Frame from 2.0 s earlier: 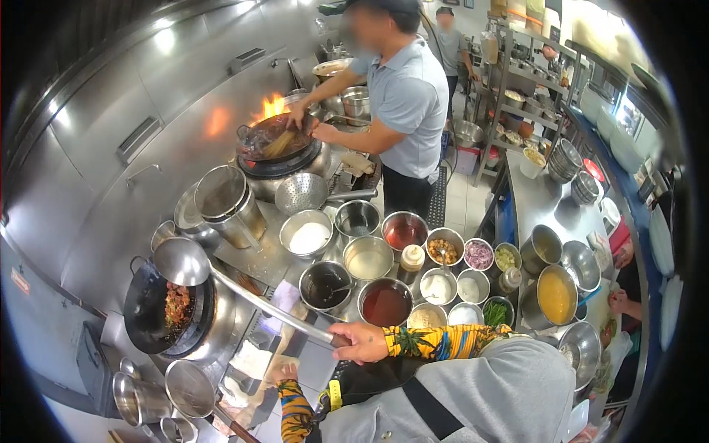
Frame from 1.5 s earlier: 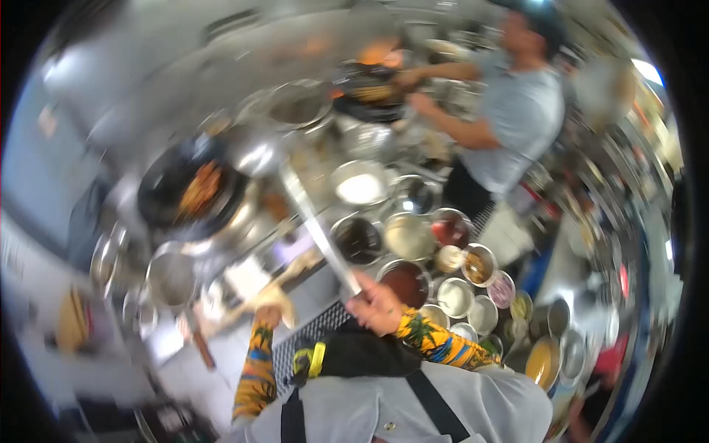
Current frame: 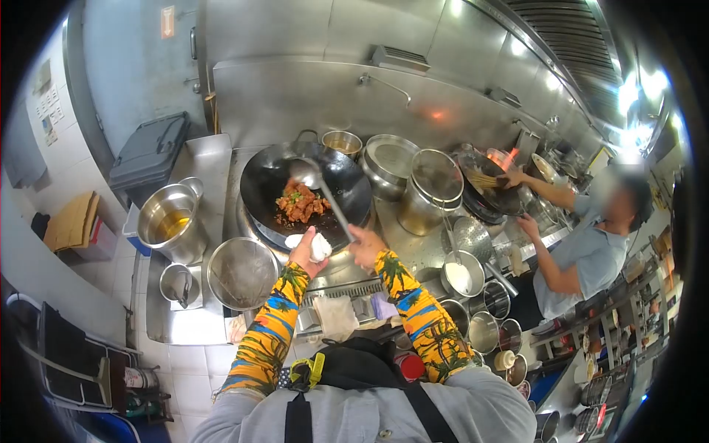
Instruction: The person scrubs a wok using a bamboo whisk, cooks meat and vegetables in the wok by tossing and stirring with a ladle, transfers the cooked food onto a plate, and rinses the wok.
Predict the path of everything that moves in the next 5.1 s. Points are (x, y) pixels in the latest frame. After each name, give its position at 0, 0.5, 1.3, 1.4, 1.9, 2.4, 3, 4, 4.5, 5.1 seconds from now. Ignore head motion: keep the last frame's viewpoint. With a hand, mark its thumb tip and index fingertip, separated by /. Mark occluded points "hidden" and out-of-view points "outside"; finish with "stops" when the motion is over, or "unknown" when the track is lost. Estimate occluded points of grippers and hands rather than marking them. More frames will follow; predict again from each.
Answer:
long-handled steel ladle: (330, 199) (358, 243) (378, 247) (394, 256) (358, 225) (354, 212) (363, 279) (383, 258) (431, 255) (449, 334)
black wok: (305, 190) (307, 196) (319, 201) (320, 198) (316, 201) (321, 209) (348, 209) (349, 214) (370, 216) (349, 238)
white cloth: (316, 245) (313, 252) (318, 264) (317, 264) (316, 264) (323, 294) (318, 248) stops
left hand: (310, 227)/(317, 234) (312, 242)/(315, 243) (317, 259)/(318, 256) (313, 250)/(319, 249) (315, 257)/(316, 257) (326, 297)/(327, 291) (307, 227)/(312, 230) (304, 225)/(310, 229) (303, 226)/(311, 232) (319, 242)/(314, 240)
right hand: (350, 247)/(351, 224) (422, 309)/(412, 279) (446, 301)/(432, 273) (477, 305)/(459, 280) (419, 288)/(410, 259) (402, 270)/(393, 245) (371, 332)/(377, 306) (387, 321)/(391, 299) (432, 324)/(435, 297) (417, 396)/(434, 375)

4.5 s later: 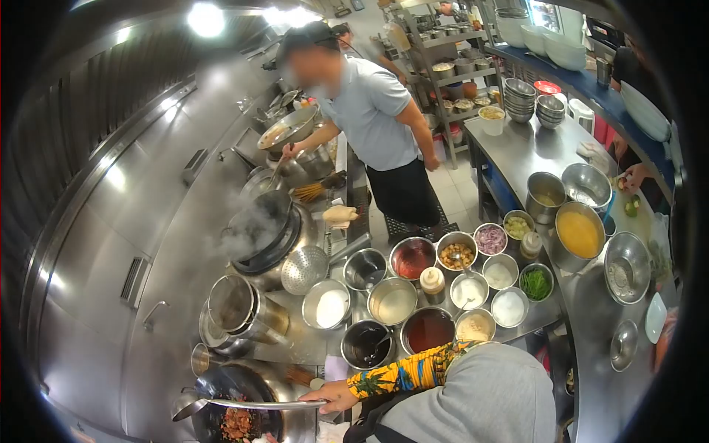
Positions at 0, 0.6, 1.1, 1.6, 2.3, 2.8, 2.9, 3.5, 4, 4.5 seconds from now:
long-handled steel ladle: (253, 405) (315, 428) outside (530, 442) outside hidden hidden hidden hidden hidden
black wok: (235, 410) (239, 423) (243, 437) outside outside outside outside outside outside outside
white cloth: (263, 440) (260, 439) outside outside outside outside outside outside stops
left hand: (250, 437)/(257, 431) (264, 433)/(262, 435) outside outside outside outside outside outside outside outside
right hand: (324, 412)/(300, 400) outside/(370, 431) outside outside unknown

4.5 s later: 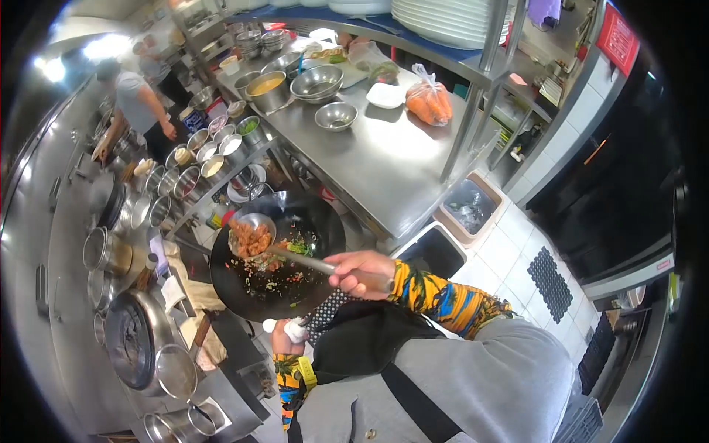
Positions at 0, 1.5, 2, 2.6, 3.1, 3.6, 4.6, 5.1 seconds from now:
long-handled steel ladle: (301, 260) (359, 125) (287, 231) (281, 232) (290, 294) (381, 121) (402, 95) (395, 97)
black wok: (278, 257) (276, 262) (260, 251) (249, 264) (281, 288) (257, 254) (254, 218) (245, 219)
white cloth: (290, 330) (293, 331) (279, 293) (303, 330) (299, 341) (270, 324) (252, 274) (247, 280)
left hand: (284, 318)/(290, 317) (286, 320)/(293, 319) (284, 296)/(290, 296) (297, 324)/(298, 323) (292, 332)/(297, 332) (264, 314)/(269, 314) (260, 268)/(261, 269) (256, 276)/(252, 273)
right hand: (338, 271)/(328, 263) (378, 178)/(382, 154) (346, 273)/(333, 249) (331, 276)/(316, 249) (336, 296)/(321, 292) (399, 152)/(399, 138) (413, 143)/(413, 124) (413, 157)/(411, 134)

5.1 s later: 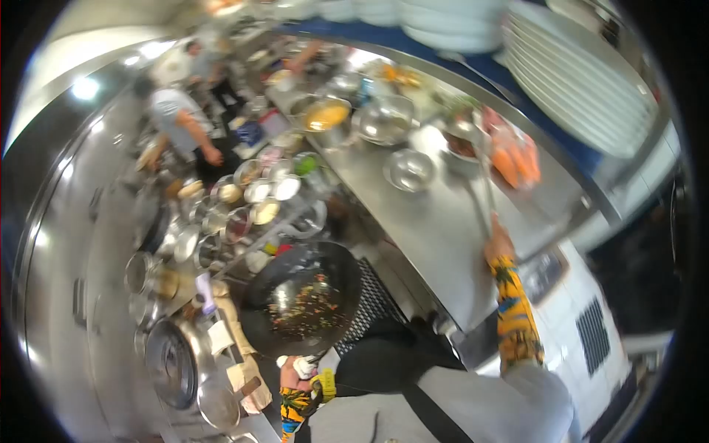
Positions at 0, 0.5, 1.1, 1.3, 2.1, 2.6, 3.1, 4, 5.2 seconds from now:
long-handled steel ladle: (483, 161) (480, 175) (432, 178) (400, 157) (434, 131) (411, 124) (438, 128) (298, 227) (166, 298)
black wok: (301, 300) (278, 289) (329, 185) (349, 159) (367, 115) (383, 96) (384, 92) (265, 216) (176, 369)
white cloth: (301, 367) (272, 375) (303, 266) (318, 230) (337, 164) (360, 133) (375, 133) (263, 303) (181, 371)
left hand: (311, 365)/(307, 359) (267, 362)/(277, 363) (301, 251)/(307, 252) (319, 216)/(325, 216) (337, 153)/(340, 154) (360, 122)/(361, 124) (375, 123)/(374, 125) (255, 287)/(264, 286) (170, 370)/(173, 367)
right hand: (495, 241)/(496, 212) (484, 240)/(489, 214) (451, 249)/(455, 223) (442, 222)/(438, 196) (471, 187)/(467, 163) (445, 174)/(440, 153) (464, 184)/(462, 164) (346, 274)/(333, 252) (199, 302)/(191, 295)

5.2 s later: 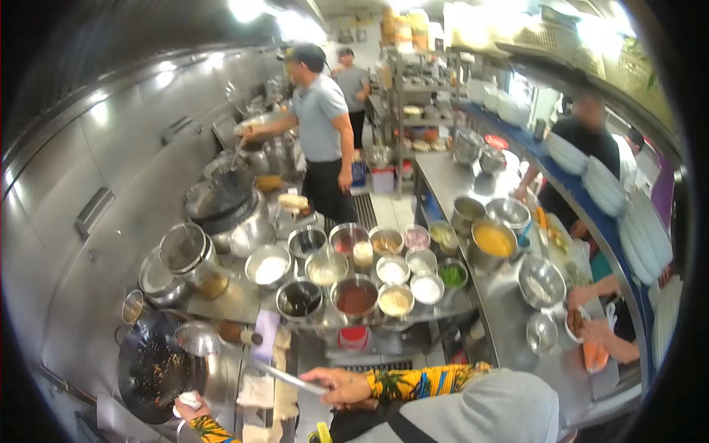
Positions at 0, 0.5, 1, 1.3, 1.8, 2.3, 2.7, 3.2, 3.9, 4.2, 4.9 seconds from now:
long-handled steel ladle: (257, 363) (254, 314) (234, 322) (184, 296) (167, 268) (147, 261) (147, 267) (155, 311) (134, 299) (149, 267) (141, 309)
white cloth: (188, 402) (185, 389) (186, 389) (187, 390) (196, 393) (259, 442) outside (227, 433) (229, 431) (239, 434) outside
left hand: (173, 393)/(179, 392) (175, 383)/(177, 379) (172, 382)/(178, 379) (173, 385)/(179, 382) (181, 393)/(189, 382) outside/(250, 439) outside/(237, 442) (214, 432)/(223, 420) (218, 432)/(225, 422) (223, 433)/(230, 423) outside/(216, 437)
right hand: (322, 401)/(300, 378) (316, 349)/(293, 333) (287, 355)/(265, 339) (234, 339)/(216, 316) (202, 294)/(198, 280) (158, 273)/(156, 269) (147, 254)/(146, 260) (181, 294)/(178, 302) (157, 303)/(152, 292) (161, 277)/(161, 274) (141, 285)/(142, 294)

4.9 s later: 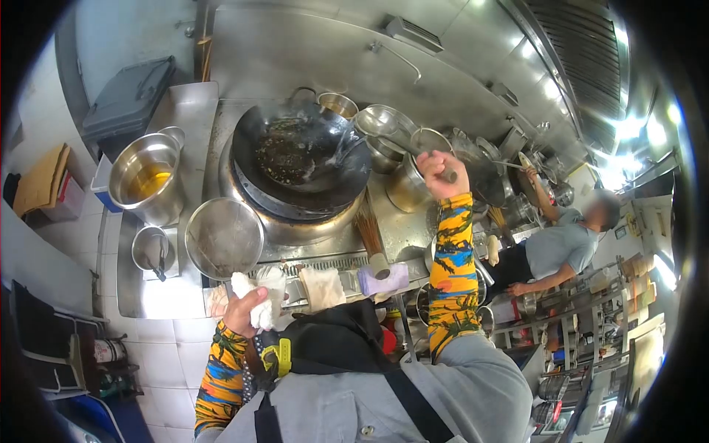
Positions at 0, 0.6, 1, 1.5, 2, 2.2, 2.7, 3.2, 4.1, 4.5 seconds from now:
long-handled steel ladle: (401, 150) (300, 111) (154, 174) (158, 182) (158, 182) (158, 182) (158, 182) (158, 182) (158, 182) hidden
black wok: (300, 155) (300, 155) (300, 155) (300, 155) (297, 155) (290, 154) (285, 153) (277, 159) (288, 157) (267, 159)
white cloth: (257, 301) (230, 314) (217, 345) (269, 267) (302, 214) (288, 212) (263, 216) (266, 230) (288, 248) (261, 262)
bamboo wok brush: (372, 245) (372, 245) (372, 245) (372, 245) (373, 238) (370, 239) (371, 251) (346, 249) (326, 242) (316, 227)
left hand: (263, 290)/(277, 287) (225, 306)/(235, 293) (206, 341)/(218, 327) (254, 247)/(276, 248) (300, 191)/(305, 195) (291, 201)/(292, 203) (275, 227)/(270, 204) (272, 220)/(267, 220) (307, 246)/(286, 240) (282, 259)/(251, 256)
right hand: (440, 151)/(428, 153) (321, 187)/(321, 158) (156, 233)/(151, 212) (382, 219)/(383, 209) (385, 264)/(388, 252) (379, 267)/(385, 252) (404, 258)/(394, 257) (375, 244)/(368, 245) (345, 228)/(340, 236) (340, 233)/(335, 238)

